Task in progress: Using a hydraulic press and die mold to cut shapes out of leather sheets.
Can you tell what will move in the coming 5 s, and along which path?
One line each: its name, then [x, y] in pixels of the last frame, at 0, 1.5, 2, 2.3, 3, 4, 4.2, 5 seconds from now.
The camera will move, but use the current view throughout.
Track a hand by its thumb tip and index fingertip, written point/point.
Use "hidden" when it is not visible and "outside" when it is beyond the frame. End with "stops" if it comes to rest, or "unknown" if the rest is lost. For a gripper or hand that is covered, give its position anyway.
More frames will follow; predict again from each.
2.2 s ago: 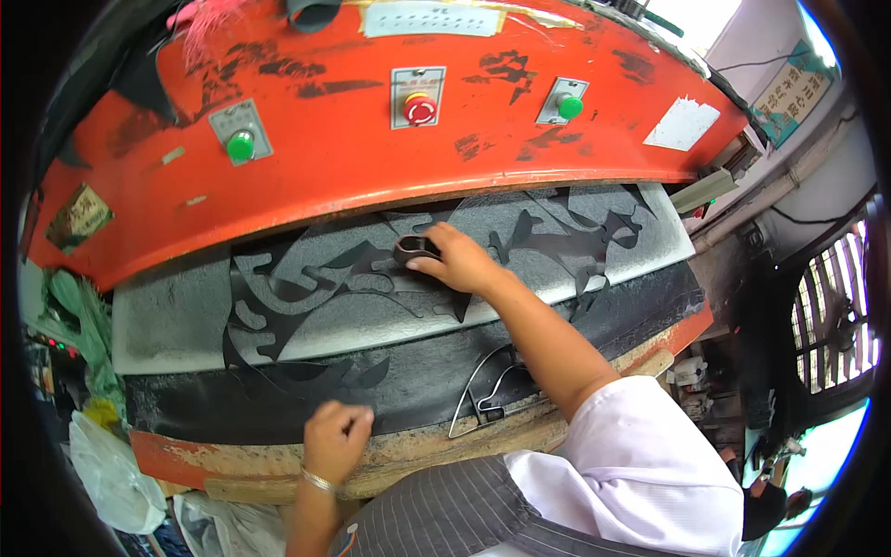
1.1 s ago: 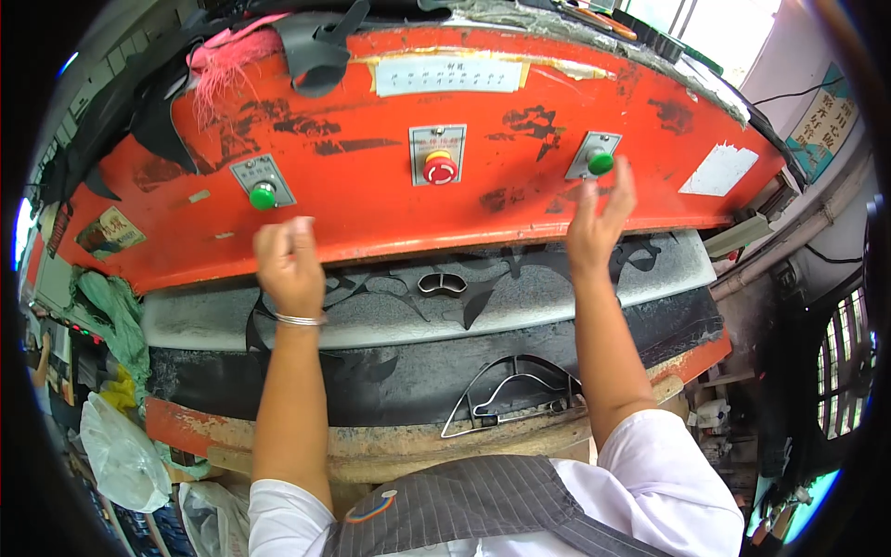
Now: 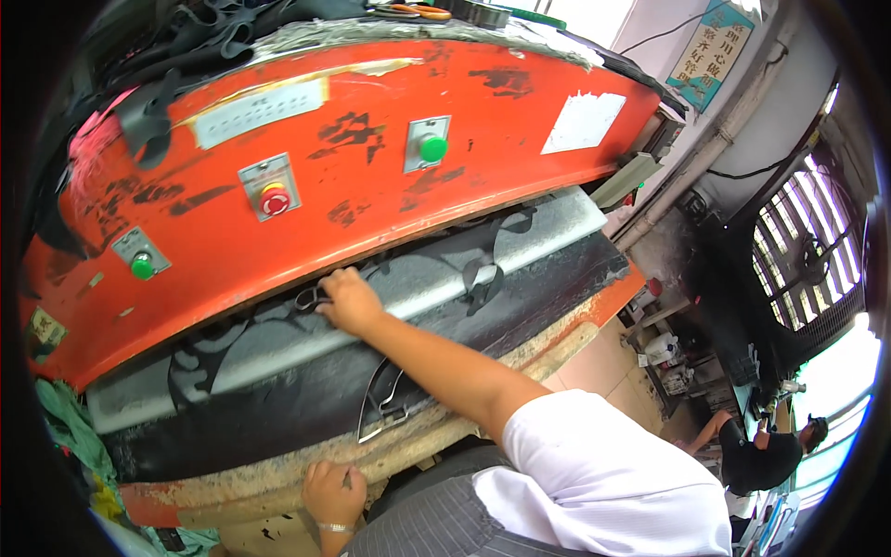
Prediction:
small curved metal cutting die: [312, 297] hidden hidden [431, 233] [468, 242] hidden hidden [457, 219]
left hand: [354, 474]/[351, 475] [154, 298]/[165, 325] [451, 410]/[444, 405] [449, 413]/[439, 412] [457, 279]/[446, 259] [140, 336]/[111, 325] [234, 343]/[211, 313] [516, 363]/[506, 368]
right hand: [320, 315]/[328, 287] [438, 190]/[453, 176] [502, 369]/[509, 360] [495, 356]/[502, 349] [473, 256]/[464, 231] [403, 177]/[425, 167] [453, 268]/[460, 254] [519, 349]/[509, 330]

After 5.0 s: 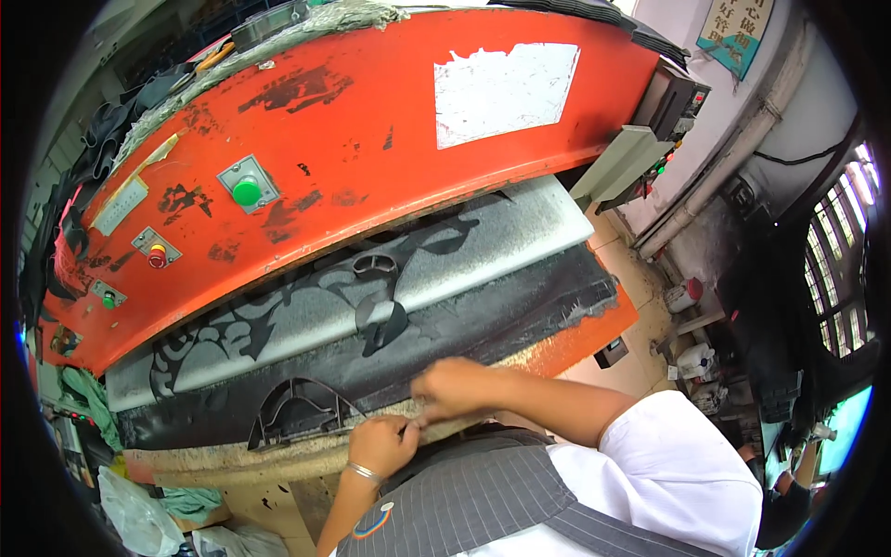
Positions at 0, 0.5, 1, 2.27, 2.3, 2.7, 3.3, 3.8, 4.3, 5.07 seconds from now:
small curved metal cutting die: [374, 265] [439, 249] [545, 276] [433, 272] [433, 273] [432, 271] hidden hidden [413, 266] [476, 417]
left hand: [416, 430]/[409, 430] [384, 324]/[367, 300] [542, 364]/[540, 349] [431, 323]/[417, 301] [432, 324]/[418, 301] [435, 325]/[416, 300] [137, 318]/[118, 317] [419, 429]/[415, 413] [441, 450]/[428, 442] [467, 440]/[453, 420]
right hand: [422, 416]/[422, 391] [432, 261]/[440, 248] [542, 286]/[548, 264] [448, 281]/[429, 255] [450, 280]/[432, 254] [452, 279]/[437, 252] [267, 228]/[275, 210] [447, 434]/[435, 406] [451, 406]/[434, 388] [495, 421]/[489, 401]

